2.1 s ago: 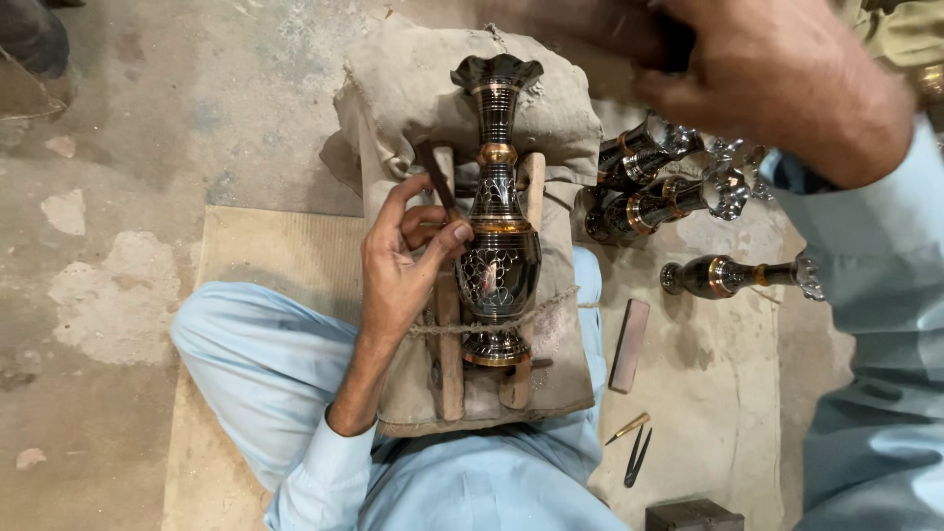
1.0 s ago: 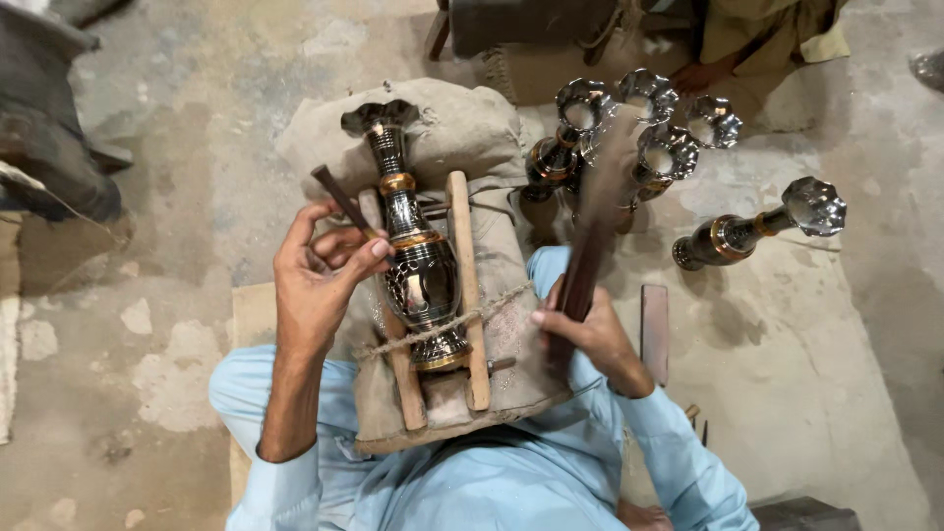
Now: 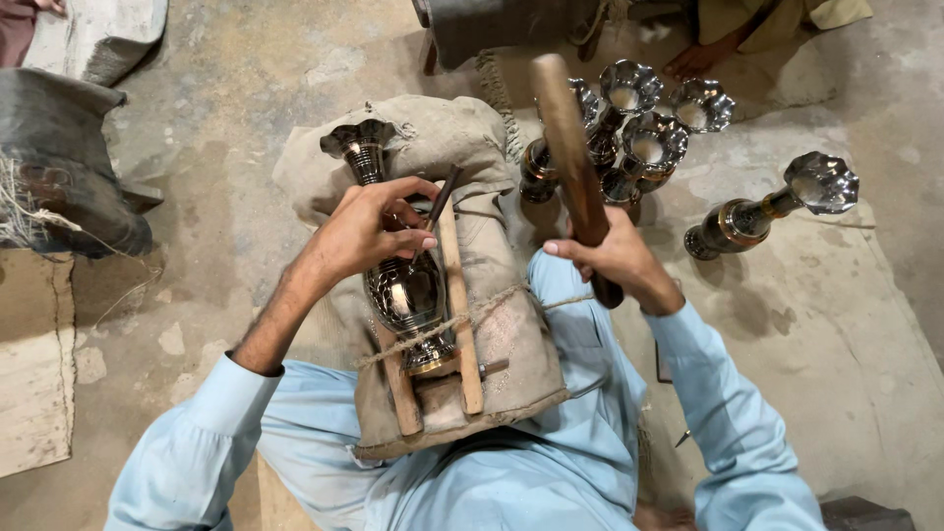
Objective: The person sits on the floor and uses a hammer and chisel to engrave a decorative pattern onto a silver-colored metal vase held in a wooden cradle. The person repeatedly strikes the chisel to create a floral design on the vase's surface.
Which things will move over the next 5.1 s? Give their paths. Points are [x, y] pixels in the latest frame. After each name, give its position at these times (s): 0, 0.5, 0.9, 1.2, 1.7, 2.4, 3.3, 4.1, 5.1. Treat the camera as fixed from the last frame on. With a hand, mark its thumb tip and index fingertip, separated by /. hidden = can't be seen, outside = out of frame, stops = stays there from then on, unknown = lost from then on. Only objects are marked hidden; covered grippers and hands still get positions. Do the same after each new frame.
wooden mallet stick: [575, 177] [518, 180] [525, 174] [498, 171] [508, 180] [538, 190] [531, 134] [519, 263] [548, 184]
right hand: [551, 246]/[574, 240] [547, 228]/[544, 191] [535, 229]/[535, 205] [535, 229]/[532, 200] [544, 232]/[543, 201] [543, 234]/[541, 204] [539, 214]/[541, 192] [554, 289]/[547, 264] [559, 228]/[555, 194]

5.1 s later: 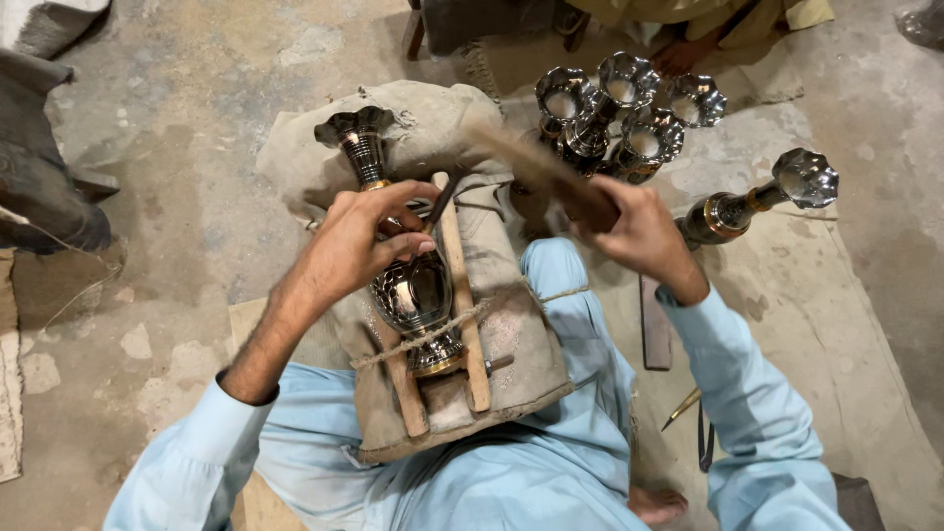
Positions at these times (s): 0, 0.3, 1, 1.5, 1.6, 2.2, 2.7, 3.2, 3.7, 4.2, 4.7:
dark metal chisel: [440, 207] [418, 189] [440, 206] [469, 225] [470, 228] [482, 263] [474, 268] [473, 240] [448, 208] [415, 202] [396, 191]
wooden mallet stick: [553, 177] [513, 86] [523, 171] [581, 208] [561, 220] [608, 270] [560, 274] [564, 227] [544, 172] [494, 139] [462, 129]
left hand: [430, 245]/[438, 193] [422, 234]/[410, 183] [432, 243]/[434, 193] [445, 259]/[470, 214] [445, 263]/[470, 220] [445, 273]/[476, 247] [443, 279]/[478, 255] [440, 264]/[468, 225] [431, 247]/[440, 198] [418, 242]/[404, 191] [414, 242]/[384, 194]
right hand: [564, 222]/[559, 187] [548, 170]/[545, 141] [560, 217]/[561, 198] [561, 268]/[573, 245] [563, 270]/[575, 246] [569, 282]/[583, 283] [581, 279]/[591, 265] [583, 258]/[595, 234] [586, 218]/[585, 186] [545, 157]/[530, 116] [527, 137]/[502, 97]

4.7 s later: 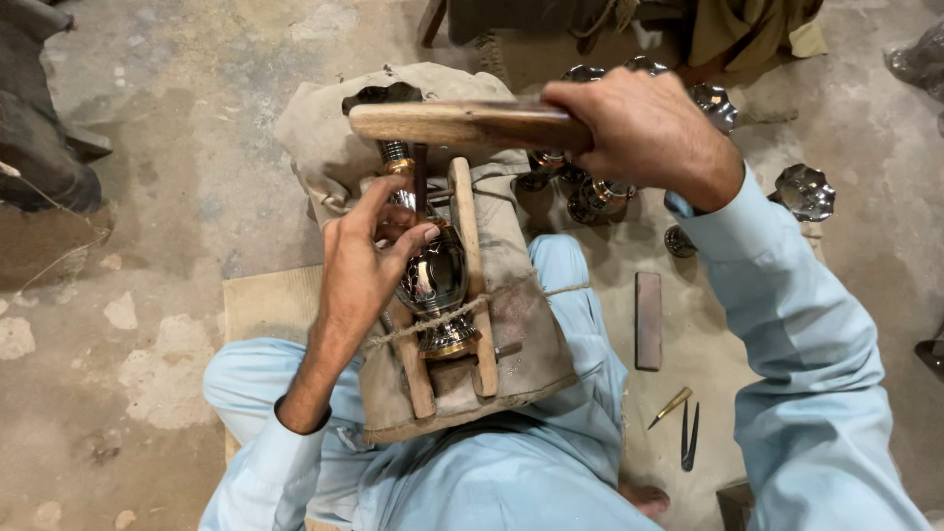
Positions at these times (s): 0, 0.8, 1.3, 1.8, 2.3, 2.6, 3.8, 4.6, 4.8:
dark metal chisel: [420, 180] [467, 195] [477, 203] [485, 209] [498, 233] [502, 256] [458, 205] [414, 208] [402, 204]
wooden mallet stick: [494, 125] [548, 243] [588, 185] [610, 169] [577, 225] [628, 254] [627, 141] [542, 136] [456, 71]
left hand: [433, 232]/[407, 181] [457, 240]/[458, 187] [457, 244]/[468, 192] [461, 247]/[481, 193] [467, 258]/[496, 218] [467, 270]/[501, 241] [443, 243]/[452, 191] [431, 241]/[406, 196] [421, 240]/[392, 198]
right hand: [557, 140]/[538, 99] [584, 267]/[571, 217] [614, 235]/[621, 188] [609, 244]/[622, 209] [602, 276]/[612, 243] [597, 287]/[617, 264] [630, 231]/[656, 163] [572, 145]/[527, 76] [561, 127]/[494, 32]

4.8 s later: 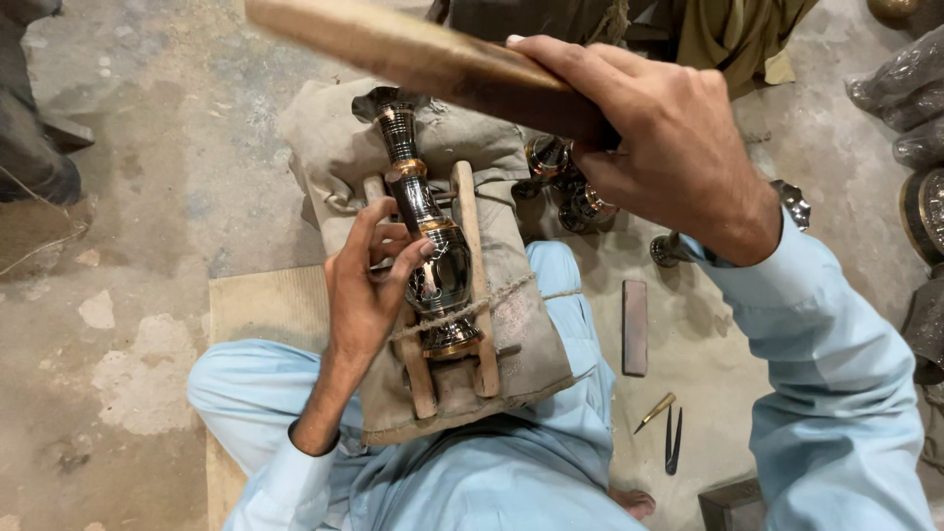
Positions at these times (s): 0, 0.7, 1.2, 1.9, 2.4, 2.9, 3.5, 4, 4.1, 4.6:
dark metal chisel: [404, 207] [402, 207] [458, 197] [475, 205] [487, 223] [502, 254] [502, 289] [508, 285] [504, 271] [480, 240]
wooden mallet stick: [479, 77] [570, 137] [569, 227] [579, 143] [580, 217] [576, 260] [652, 328] [629, 306] [605, 272] [578, 230]
left hand: [422, 243]/[395, 200] [430, 240]/[398, 203] [452, 243]/[455, 187] [455, 243]/[464, 192] [462, 255]/[480, 207] [459, 268]/[498, 234] [450, 278]/[503, 263] [441, 271]/[503, 262] [450, 266]/[500, 251] [451, 265]/[470, 224]
right hand: [574, 136]/[521, 43] [588, 156]/[526, 91] [604, 251]/[573, 199] [607, 228]/[597, 162] [607, 257]/[611, 209] [605, 296]/[614, 266] [606, 300]/[621, 283] [622, 287]/[628, 276] [624, 288]/[640, 263] [636, 261]/[631, 225]

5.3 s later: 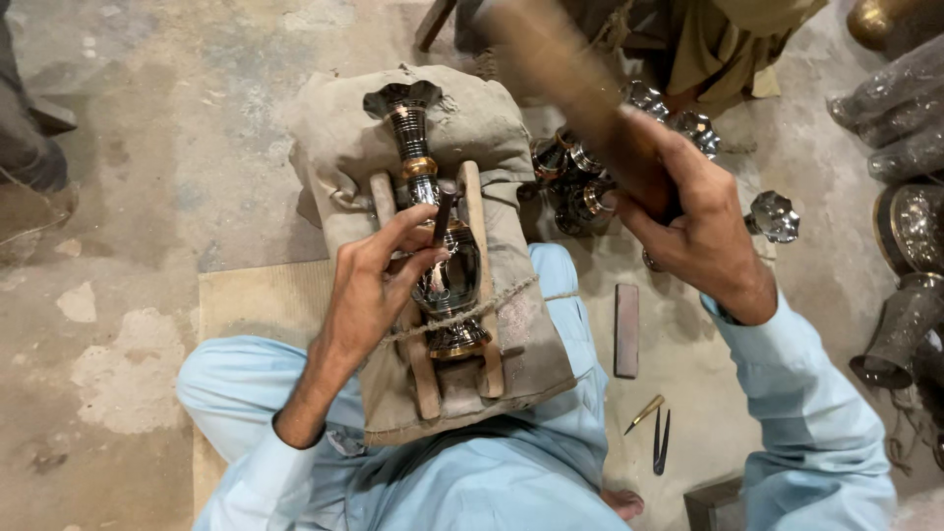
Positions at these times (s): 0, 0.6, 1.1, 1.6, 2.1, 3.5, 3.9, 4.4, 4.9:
dark metal chisel: [441, 220] [404, 222] [390, 229] [462, 200] [465, 210] [476, 226] [472, 246] [460, 246] [442, 221]
wooden mallet stick: [590, 111] [556, 148] [578, 148] [569, 238] [556, 196] [623, 169] [561, 233] [589, 251] [577, 205]
left hand: [436, 253]/[432, 203] [426, 251]/[396, 217] [419, 253]/[384, 217] [447, 247]/[452, 189] [450, 250]/[458, 196] [451, 260]/[467, 211] [449, 271]/[473, 227] [440, 275]/[465, 237] [436, 260]/[437, 206]
right hand: [612, 201]/[597, 133] [567, 150]/[484, 86] [564, 150]/[493, 98] [589, 253]/[562, 203] [606, 228]/[590, 165] [604, 236]/[618, 194] [625, 245]/[621, 219] [618, 275]/[624, 243] [552, 288]/[555, 245]

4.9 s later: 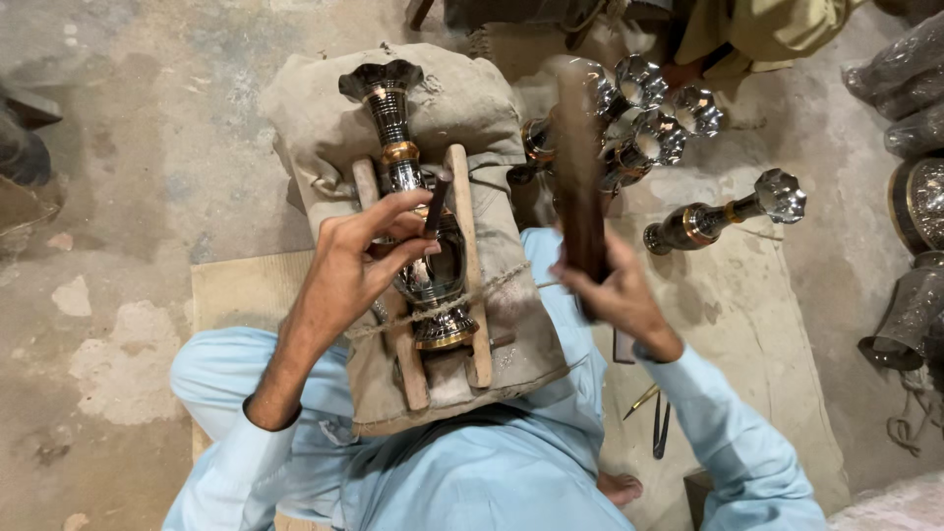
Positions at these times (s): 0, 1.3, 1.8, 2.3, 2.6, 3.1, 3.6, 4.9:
dark metal chisel: [435, 207] [431, 214] [417, 211] [380, 226] [383, 233] [391, 223] [411, 210] [442, 215]
wooden mallet stick: [580, 189] [528, 92] [498, 106] [400, 124] [535, 131] [561, 146] [536, 178] [560, 128]
left hand: [430, 247]/[430, 190] [423, 246]/[419, 192] [423, 250]/[403, 199] [409, 253]/[373, 218] [405, 255]/[372, 222] [418, 253]/[383, 212] [423, 248]/[402, 198] [425, 252]/[432, 197]
right hand: [553, 275]/[557, 231] [590, 165]/[559, 75] [568, 161]/[522, 68] [530, 166]/[459, 67] [534, 144]/[446, 76] [582, 160]/[506, 96] [587, 204]/[552, 150] [585, 209]/[584, 149]

